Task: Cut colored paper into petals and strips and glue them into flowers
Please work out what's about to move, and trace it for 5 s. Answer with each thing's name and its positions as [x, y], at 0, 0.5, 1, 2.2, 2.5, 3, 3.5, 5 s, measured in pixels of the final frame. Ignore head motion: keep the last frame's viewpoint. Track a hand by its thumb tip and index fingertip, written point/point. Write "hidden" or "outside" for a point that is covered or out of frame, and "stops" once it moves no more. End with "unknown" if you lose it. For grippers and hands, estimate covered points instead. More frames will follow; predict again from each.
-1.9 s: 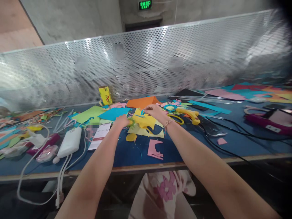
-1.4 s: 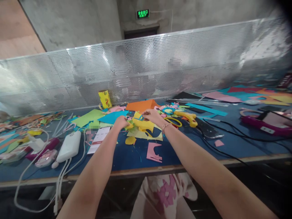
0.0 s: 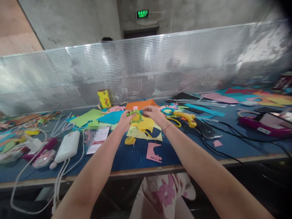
green paper flower ring: [136, 117] [135, 117] [135, 117] [130, 127] stops
yellow hot glue gun: [187, 117] [187, 117] [187, 117] [180, 116] [172, 112] [166, 116] stops
small blue paper petal: [141, 113] [142, 113] [144, 114] hidden hidden [154, 128] stops
left hand: [138, 113]/[132, 113] [138, 112]/[132, 113] [138, 113]/[133, 113] [152, 131]/[156, 129] [155, 134]/[156, 131] [157, 140]/[155, 132] [155, 142]/[153, 132] [154, 140]/[151, 134]
right hand: [143, 112]/[142, 111] [143, 113]/[142, 111] [147, 114]/[145, 113] [181, 118]/[182, 116] [175, 118]/[176, 117] [171, 123]/[171, 121] stops

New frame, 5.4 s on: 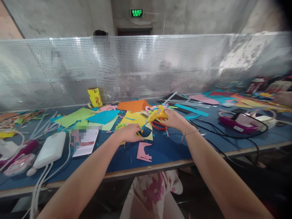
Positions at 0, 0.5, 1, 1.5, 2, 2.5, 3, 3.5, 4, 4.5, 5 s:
green paper flower ring: [120, 127] [121, 127] [122, 128] [123, 129] [130, 118] stops
yellow hot glue gun: [157, 114] [173, 115] [190, 115] stops
small blue paper petal: [143, 128] [144, 128] [147, 121] [151, 115] [154, 108] [142, 110] [139, 113] [140, 113] [140, 114] [139, 113] [139, 111]
left hand: [145, 139]/[143, 133] [137, 128]/[137, 129] unknown

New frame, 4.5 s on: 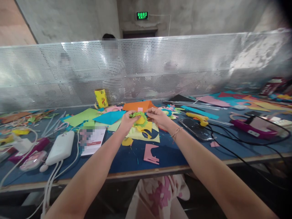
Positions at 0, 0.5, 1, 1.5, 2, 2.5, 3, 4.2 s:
green paper flower ring: [140, 119] [140, 118] [142, 115] [141, 115] [140, 115] [140, 116] [133, 127] hidden
left hand: [141, 116]/[139, 114] [141, 115]/[138, 113] [143, 116]/[137, 113] [143, 116]/[140, 113] [143, 117]/[139, 114] [142, 117]/[139, 112] [135, 122]/[132, 117] unknown
right hand: [145, 114]/[146, 114] [149, 109]/[147, 110] [144, 116]/[145, 109] [142, 117]/[143, 111] [142, 118]/[143, 112] [142, 118]/[142, 113] [161, 112]/[160, 112] [159, 116]/[156, 118]

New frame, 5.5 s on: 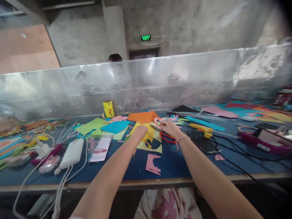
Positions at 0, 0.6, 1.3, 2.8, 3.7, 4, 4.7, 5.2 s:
left hand: [144, 131]/[147, 134] [146, 124]/[144, 123] [146, 124]/[147, 126] [146, 126]/[146, 127] [145, 127]/[146, 127] [146, 127]/[146, 128] [148, 128]/[148, 130] [148, 129]/[146, 131]
right hand: [161, 126]/[159, 128] [148, 124]/[149, 125] [151, 124]/[151, 122] [148, 126]/[145, 123] [147, 128]/[148, 123] [147, 129]/[148, 124] [148, 132]/[149, 127] [148, 133]/[147, 128]

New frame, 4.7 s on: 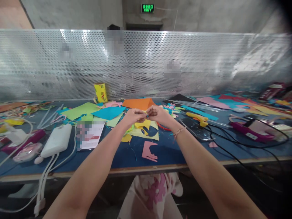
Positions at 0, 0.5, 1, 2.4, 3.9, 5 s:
left hand: [147, 114]/[146, 116] [146, 115]/[144, 117] [145, 115]/[145, 116] [147, 112]/[147, 110] [147, 111]/[147, 110] [146, 108]/[142, 110]
right hand: [147, 119]/[147, 113] [146, 119]/[145, 114] [144, 116]/[146, 115] [150, 110]/[152, 113] [148, 110]/[149, 113] [146, 111]/[147, 114]

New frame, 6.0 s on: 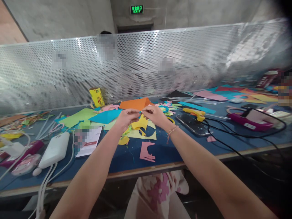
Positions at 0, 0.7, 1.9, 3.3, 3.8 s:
left hand: [141, 114]/[140, 112] [141, 113]/[139, 112] [141, 114]/[140, 114] [144, 117]/[142, 118] [144, 117]/[143, 117]

